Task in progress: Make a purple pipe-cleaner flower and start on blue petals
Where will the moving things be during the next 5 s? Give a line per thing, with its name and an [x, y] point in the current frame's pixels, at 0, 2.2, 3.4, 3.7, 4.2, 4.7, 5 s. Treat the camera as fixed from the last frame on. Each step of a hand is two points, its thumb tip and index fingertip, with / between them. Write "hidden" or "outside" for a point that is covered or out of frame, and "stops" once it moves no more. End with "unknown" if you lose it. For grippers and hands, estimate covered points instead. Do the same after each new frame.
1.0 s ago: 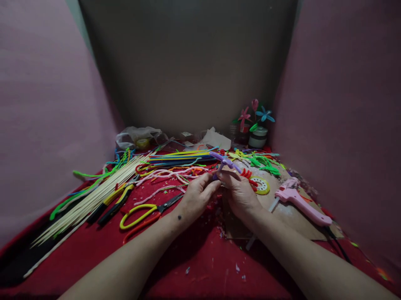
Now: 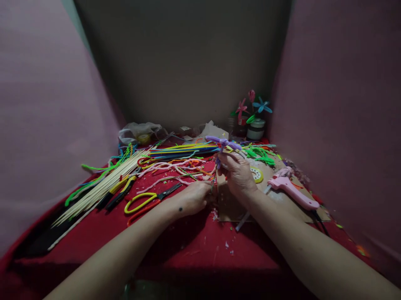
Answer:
purple pipe-cleaner flower on a stem: [222, 145] [217, 150] [217, 152] [216, 150] [216, 152] [219, 154] [219, 155]
left hand: [216, 198]/[218, 201] [127, 269]/[139, 256] [215, 162]/[215, 170] [213, 164]/[214, 166] [214, 166]/[211, 175] [212, 171]/[211, 172] [211, 169]/[212, 174]
right hand: [220, 156]/[218, 156] [216, 160]/[215, 160] [209, 162]/[208, 164] [212, 161]/[209, 162] [210, 161]/[210, 162] [212, 163]/[213, 166] [212, 165]/[212, 168]

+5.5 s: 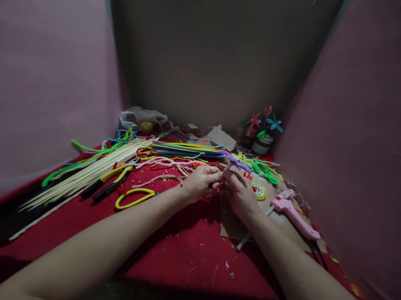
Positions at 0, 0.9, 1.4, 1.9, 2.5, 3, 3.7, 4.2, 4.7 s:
left hand: [228, 174]/[219, 183] [229, 175]/[225, 184] [226, 172]/[226, 181] [226, 172]/[223, 180] [218, 171]/[220, 169] [239, 186]/[235, 193] [236, 188]/[233, 192] [224, 163]/[221, 176] [219, 160]/[220, 171]

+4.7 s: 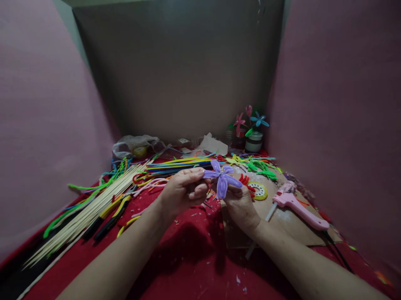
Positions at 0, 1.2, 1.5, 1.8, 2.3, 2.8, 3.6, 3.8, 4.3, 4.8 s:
purple pipe-cleaner flower on a stem: [221, 177] [227, 170] [226, 168] [225, 165] [226, 171] [225, 167] [226, 167] [225, 168] [223, 164] [226, 168]
left hand: [205, 173]/[208, 183] [216, 186]/[217, 194] [220, 181]/[220, 192] [219, 183]/[220, 192] [214, 191]/[217, 196] [221, 182]/[220, 191] [221, 188]/[221, 191] [217, 189]/[218, 193] [217, 182]/[218, 189] [215, 187]/[217, 190]
right hand: [214, 188]/[213, 187] [216, 181]/[211, 182] [219, 178]/[210, 176] [219, 178]/[210, 175] [218, 180]/[211, 183] [218, 179]/[212, 179] [219, 179]/[216, 178] [219, 180]/[215, 179] [217, 180]/[211, 175] [218, 180]/[215, 178]

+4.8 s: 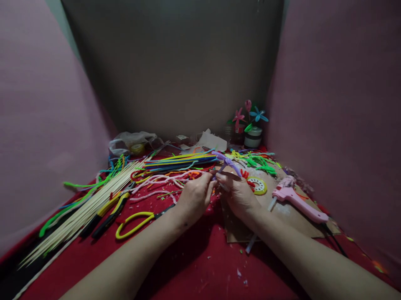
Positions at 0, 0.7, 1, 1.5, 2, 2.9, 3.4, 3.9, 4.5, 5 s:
left hand: [214, 183]/[216, 186] [218, 177]/[218, 183] [216, 177]/[217, 183] [212, 185]/[216, 187] [217, 177]/[218, 184] [219, 179]/[222, 188] [218, 180]/[218, 195] [217, 181]/[217, 196] [216, 183]/[216, 192] [215, 182]/[215, 189]

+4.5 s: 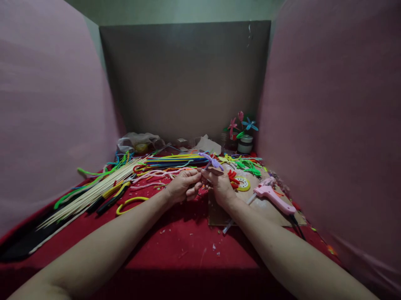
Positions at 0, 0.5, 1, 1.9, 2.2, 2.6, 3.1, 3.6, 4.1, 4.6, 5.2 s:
purple pipe-cleaner flower on a stem: [211, 162] [209, 159] [210, 159] [207, 158] [199, 157] [199, 159] [199, 159] [203, 160] stops
left hand: [203, 174]/[202, 182] [201, 173]/[201, 179] [205, 172]/[205, 182] [199, 172]/[200, 179] [194, 177]/[194, 179] [195, 174]/[198, 178] [194, 173]/[194, 180] [198, 180]/[198, 180] [193, 178]/[196, 180] [195, 173]/[195, 180] [195, 179]/[199, 177]
right hand: [203, 169]/[197, 171] [202, 171]/[197, 170] [204, 170]/[201, 170] [200, 171]/[196, 168] [194, 168]/[192, 171] [192, 173]/[189, 175] [195, 172]/[191, 169] [197, 171]/[193, 169] [195, 172]/[194, 175] [196, 173]/[194, 175] [197, 173]/[195, 171]

